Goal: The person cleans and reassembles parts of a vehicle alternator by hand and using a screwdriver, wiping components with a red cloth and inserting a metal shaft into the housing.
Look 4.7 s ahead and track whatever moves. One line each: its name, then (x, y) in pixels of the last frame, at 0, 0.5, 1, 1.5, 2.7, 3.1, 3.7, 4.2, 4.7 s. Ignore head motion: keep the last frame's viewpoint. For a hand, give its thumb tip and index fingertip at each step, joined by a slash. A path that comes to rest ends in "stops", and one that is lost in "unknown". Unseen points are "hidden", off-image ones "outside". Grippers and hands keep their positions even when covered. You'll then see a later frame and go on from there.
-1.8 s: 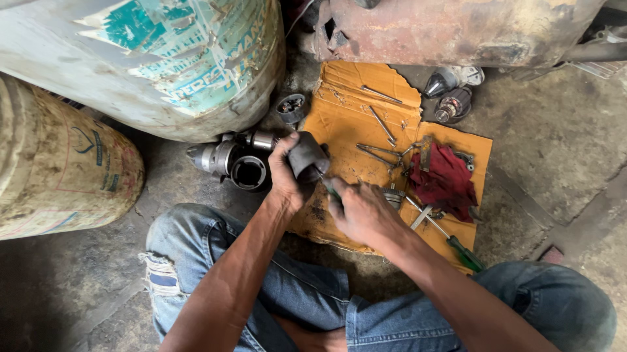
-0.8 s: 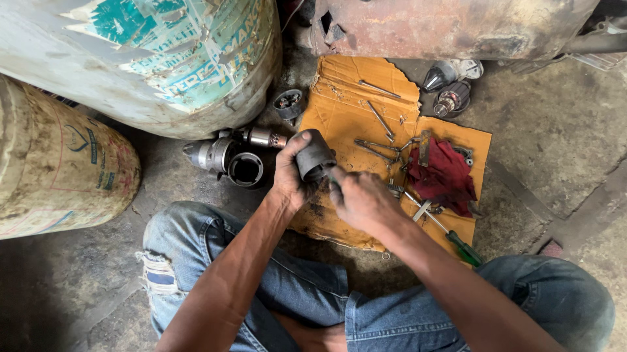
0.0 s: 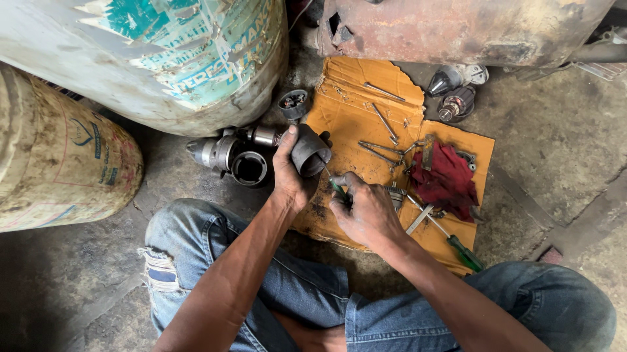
dark gray cylindrical metal housing: (310, 152) (306, 151) (301, 152) (308, 151) (321, 153) (330, 160) (317, 153) stops
small green-handled screwdriver: (337, 188) (342, 174) (332, 189) (334, 191) (330, 184) (334, 187) (341, 191) (330, 184) hidden
left hand: (291, 129)/(310, 129) (287, 132)/(305, 130) (280, 135)/(298, 130) (289, 126)/(316, 130) (305, 128)/(327, 139) (320, 137)/(332, 140) (303, 133)/(320, 135) (305, 134)/(333, 142) (306, 131)/(335, 145)
right hand: (334, 199)/(337, 178) (351, 187)/(348, 174) (339, 197)/(338, 187) (339, 197)/(343, 190) (337, 199)/(340, 180) (333, 192)/(339, 176) (338, 193)/(342, 181) stops

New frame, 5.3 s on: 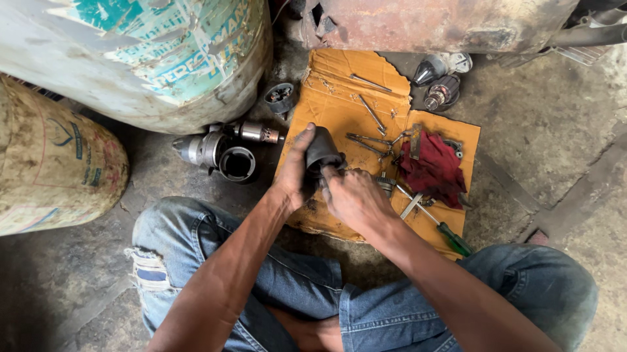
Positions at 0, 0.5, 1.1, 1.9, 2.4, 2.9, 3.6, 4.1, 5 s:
dark gray cylindrical metal housing: (321, 152) (322, 151) (327, 155) (308, 150) (309, 149) (313, 149) (324, 154) (305, 147) (301, 147)
small green-handled screwdriver: hidden hidden hidden (333, 187) (335, 187) (322, 176) (329, 180) (333, 183) (322, 188)
left hand: (309, 124)/(327, 136) (308, 128)/(323, 135) (321, 135)/(326, 148) (295, 132)/(313, 140) (295, 128)/(319, 139) (302, 131)/(310, 130) (320, 135)/(324, 138) (288, 130)/(306, 132) (276, 123)/(303, 130)

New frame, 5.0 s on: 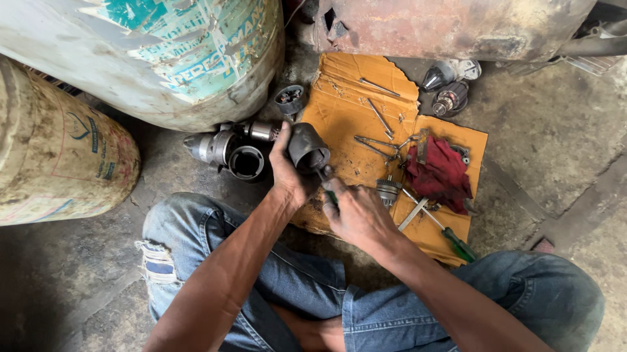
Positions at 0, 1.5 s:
dark gray cylindrical metal housing: (308, 149) (319, 157)
left hand: (284, 125)/(310, 132) (303, 129)/(326, 142)

